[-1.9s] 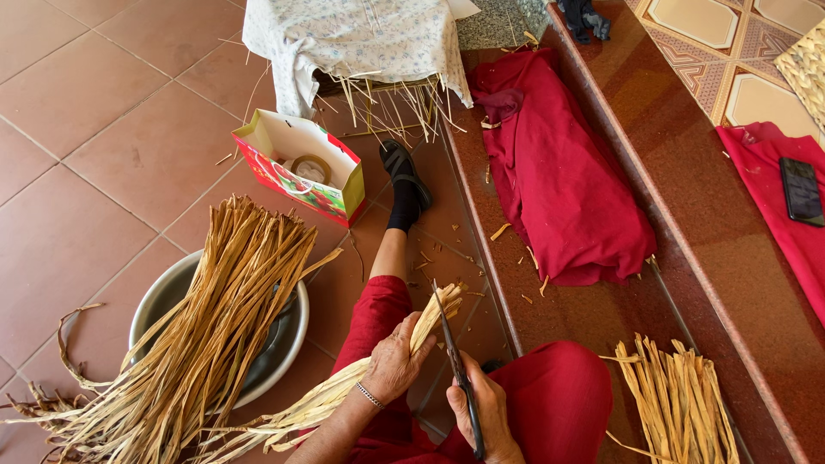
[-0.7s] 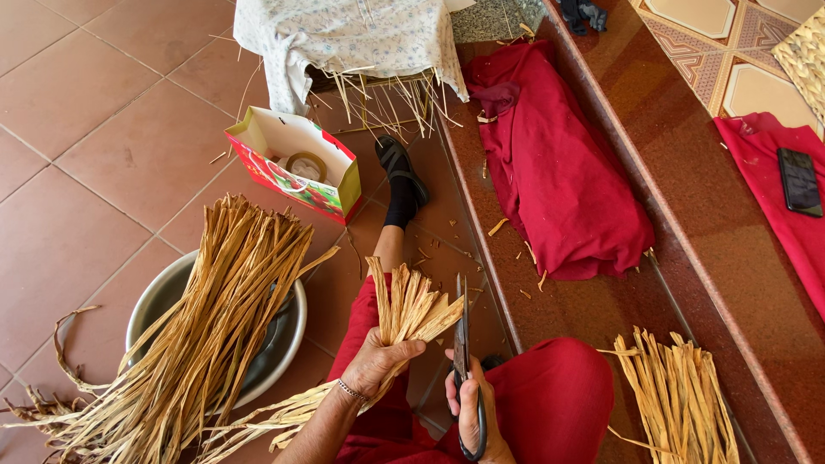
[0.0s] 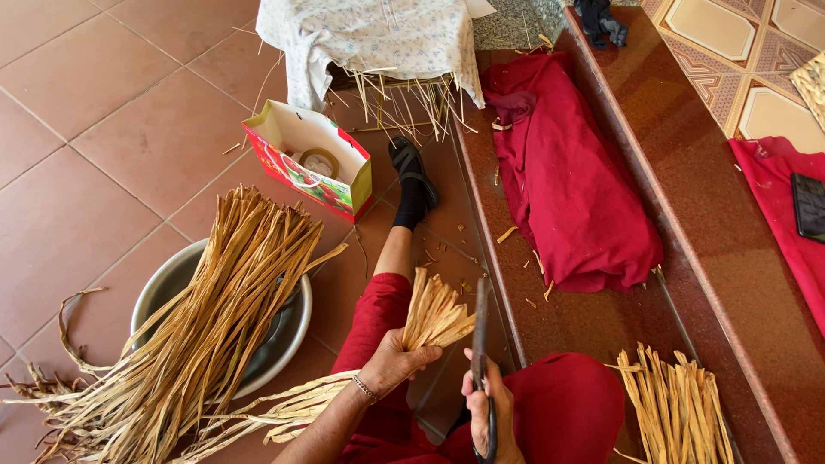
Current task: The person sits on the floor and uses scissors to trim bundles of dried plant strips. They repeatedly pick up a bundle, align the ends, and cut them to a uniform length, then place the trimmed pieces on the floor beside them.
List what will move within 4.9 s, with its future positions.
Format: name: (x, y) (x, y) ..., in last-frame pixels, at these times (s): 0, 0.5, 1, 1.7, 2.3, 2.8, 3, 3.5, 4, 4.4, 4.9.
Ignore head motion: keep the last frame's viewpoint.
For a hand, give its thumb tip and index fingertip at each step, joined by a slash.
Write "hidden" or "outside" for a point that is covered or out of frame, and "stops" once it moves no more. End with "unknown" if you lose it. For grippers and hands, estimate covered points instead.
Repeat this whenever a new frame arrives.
black-handled scissors: (478, 369) (481, 361) (473, 366) (467, 366) (538, 302) (537, 316) stops
bundle of pale dried strips: (380, 366) (381, 370) (380, 368) (382, 369) (384, 355) (386, 351) (389, 348) (389, 362) (389, 351) (393, 348) (418, 328)
left hand: (439, 352)/(435, 350) (437, 385)/(440, 365) (436, 366)/(434, 347) (439, 369)/(438, 350) (423, 348)/(426, 338) (419, 343)/(420, 332) (425, 333)/(426, 329) (445, 365)/(444, 342) (444, 341)/(430, 286) (437, 366)/(437, 318) (400, 300)/(419, 300)
right hand: (478, 391)/(472, 350) (467, 376)/(487, 343) (458, 384)/(480, 354) (463, 376)/(462, 364) (520, 308)/(549, 293) (530, 331)/(548, 297) (530, 330)/(552, 301) (471, 297)/(448, 267) (448, 338)/(449, 295) (476, 296)/(457, 298) (537, 330)/(515, 336)

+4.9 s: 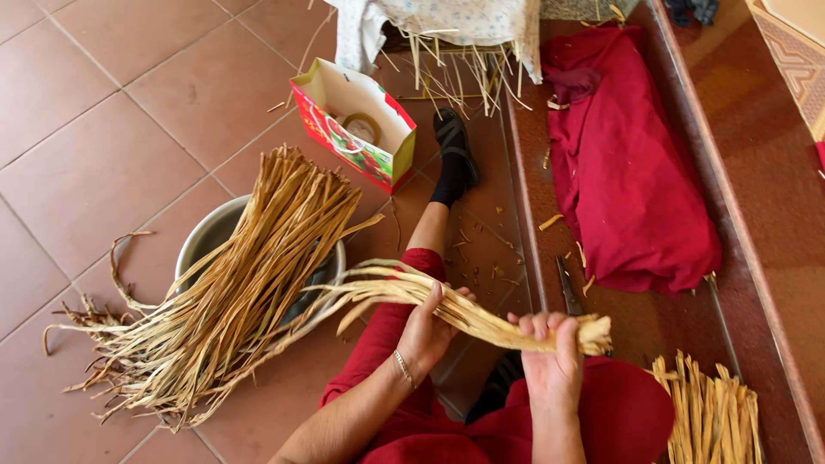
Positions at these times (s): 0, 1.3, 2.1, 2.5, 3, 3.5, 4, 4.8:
black-handled scissors: (569, 291) (570, 303) (564, 306) (508, 334) (523, 332) (549, 338) (560, 341) (529, 363)
bundle of pale dried strips: (451, 307) (419, 260) (431, 277) (426, 277) (442, 295) (443, 304) (438, 319) (459, 324)
left hand: (436, 277)/(454, 279) (435, 235)/(444, 243) (450, 256)/(432, 274) (439, 248)/(430, 267) (466, 284)/(449, 297) (463, 297)/(444, 303) (456, 320)/(445, 325) (480, 328)/(483, 323)
right hand: (576, 324)/(552, 327) (552, 323)/(564, 302) (554, 294)/(564, 297) (506, 334)/(487, 327) (537, 341)/(517, 309) (564, 349)/(534, 319) (577, 356)/(543, 324) (536, 388)/(532, 352)

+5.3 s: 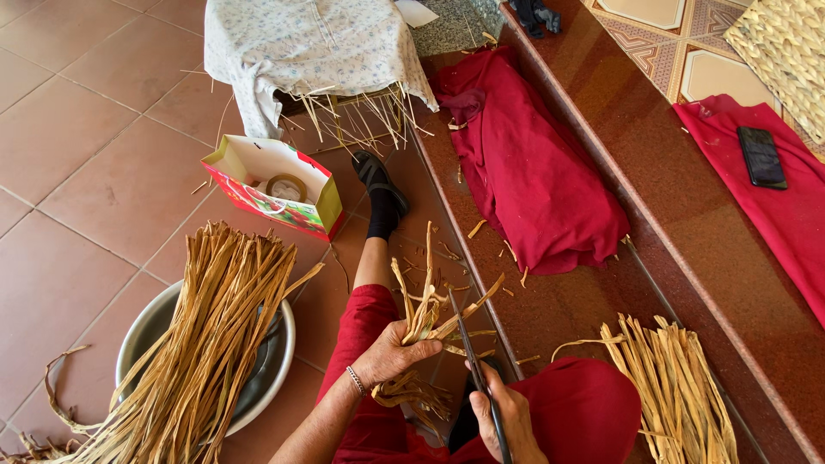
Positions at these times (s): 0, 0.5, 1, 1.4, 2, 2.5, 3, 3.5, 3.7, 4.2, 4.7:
black-handled scissors: (474, 367) (470, 360) (491, 357) (504, 347) (533, 357) (418, 398) (456, 362) (463, 367) (463, 371) (471, 363) (408, 351)
bundle of pale dried strips: (412, 348) (420, 343) (423, 345) (433, 355) (392, 357) (340, 382) (339, 396) (340, 389) (337, 388) (343, 399) (341, 438)
left hand: (437, 348)/(441, 341) (442, 341)/(439, 331) (445, 347)/(444, 310) (447, 370)/(458, 326) (386, 342)/(412, 334) (320, 366)/(354, 373) (310, 384)/(333, 385) (300, 372)/(323, 366) (299, 369)/(326, 363) (310, 388)/(333, 384) (310, 442)/(343, 433)
right hand: (479, 390)/(477, 362) (468, 397)/(479, 346) (490, 382)/(487, 348) (502, 363)/(503, 331) (560, 360)/(509, 346) (453, 401)/(399, 397) (496, 381)/(443, 351) (497, 393)/(447, 360) (490, 389)/(451, 377) (492, 371)/(450, 359) (442, 342)/(388, 345)

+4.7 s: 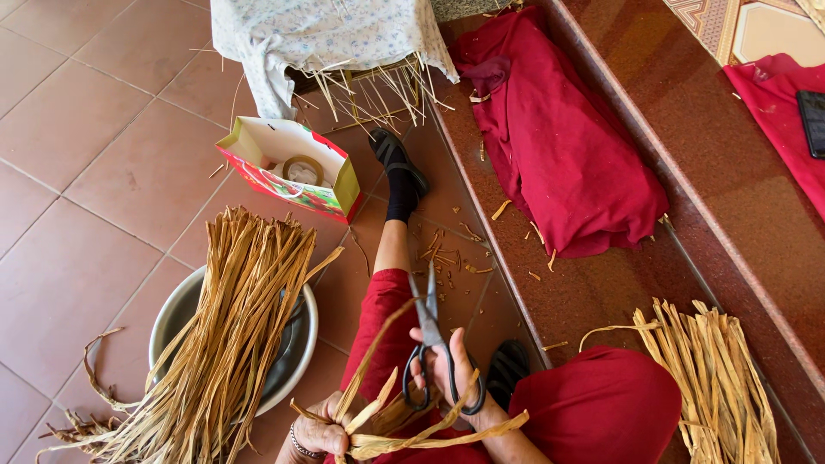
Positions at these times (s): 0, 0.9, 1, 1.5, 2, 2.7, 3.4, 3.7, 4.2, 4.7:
black-handled scissors: (432, 338) (474, 315) (479, 307) (536, 272) (544, 273) stops
bundle of pale dried strips: (367, 425) (367, 403) (369, 395) (354, 359) (380, 295) (640, 298) outside outside hidden hidden
left hand: (337, 430)/(368, 419) (308, 400)/(348, 377) (310, 397)/(349, 373) (351, 344)/(358, 334) (388, 271)/(403, 278) (536, 313)/(543, 252) (474, 298)/(482, 284) (463, 291)/(469, 277) (363, 305)/(364, 293) (241, 337)/(223, 331)
right hand: (467, 329)/(411, 330) (490, 316)/(455, 309) (492, 306)/(462, 305) (529, 285)/(550, 255) (499, 281)/(515, 262) (614, 293)/(618, 286) outside outside (681, 452)/(661, 461) (520, 268)/(517, 279)

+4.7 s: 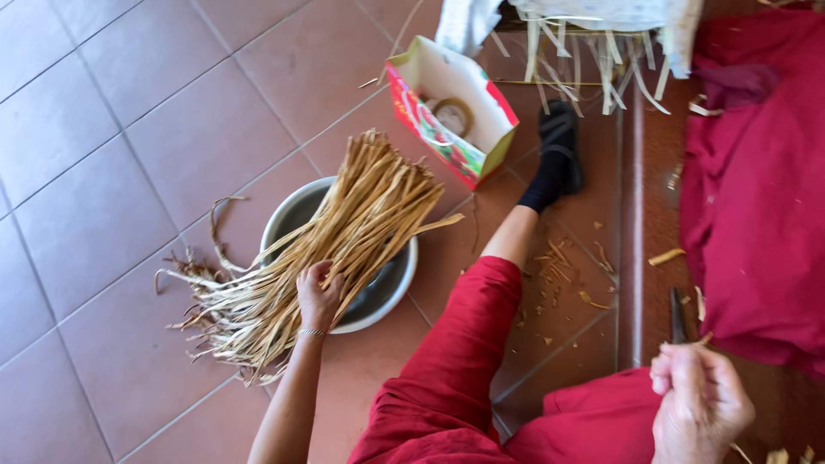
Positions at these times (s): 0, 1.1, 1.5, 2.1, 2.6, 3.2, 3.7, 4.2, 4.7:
bundle of pale dried strips: hidden (371, 250) (437, 307) (526, 357) (530, 369) (527, 370) (522, 368) (524, 371) (525, 365)
left hand: (345, 264)/(333, 252) (385, 251)/(377, 241) (443, 322)/(447, 303) (539, 361)/(541, 354) (572, 364)/(579, 351) (569, 342)/(577, 337) (556, 364)/(564, 358) (564, 386)/(571, 363) (553, 368)/(547, 363)
right hand: (683, 352)/(670, 361) (574, 309)/(576, 307) (506, 325)/(507, 300) (549, 357)/(544, 330) (545, 368)/(552, 352) (546, 363)/(548, 348) (546, 365)/(549, 351) (539, 371)/(549, 355) (574, 370)/(579, 359)

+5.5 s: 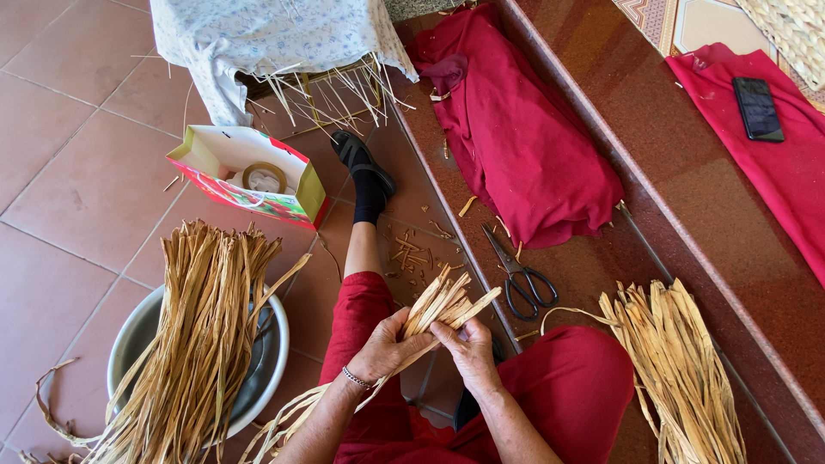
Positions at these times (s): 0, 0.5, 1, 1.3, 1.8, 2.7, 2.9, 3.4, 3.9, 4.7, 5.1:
black-handled scissors: (514, 269) (514, 269) (513, 267) (512, 271) (512, 268) (464, 338) (467, 337) (452, 340) stops
bundle of pale dried strips: (410, 340) (404, 336) (387, 322) (384, 319) (382, 320) (389, 335) stops
left hand: (429, 335)/(430, 324) (420, 330)/(423, 313) (409, 326)/(406, 318) (403, 316)/(403, 312) (402, 319)/(401, 316) (411, 331)/(411, 327) (411, 330)/(414, 323) (413, 325)/(415, 312) (421, 330)/(419, 312) (419, 330)/(417, 310) (417, 324)/(414, 310)
right hand: (437, 324)/(438, 313) (429, 320)/(409, 318) (511, 278)/(524, 260) (512, 288)/(526, 270) (498, 257)/(507, 253) (470, 344)/(453, 331) (472, 338)/(452, 336) (464, 352)/(444, 331) (463, 351)/(441, 330) (462, 356)/(442, 331) (465, 349)/(441, 346)

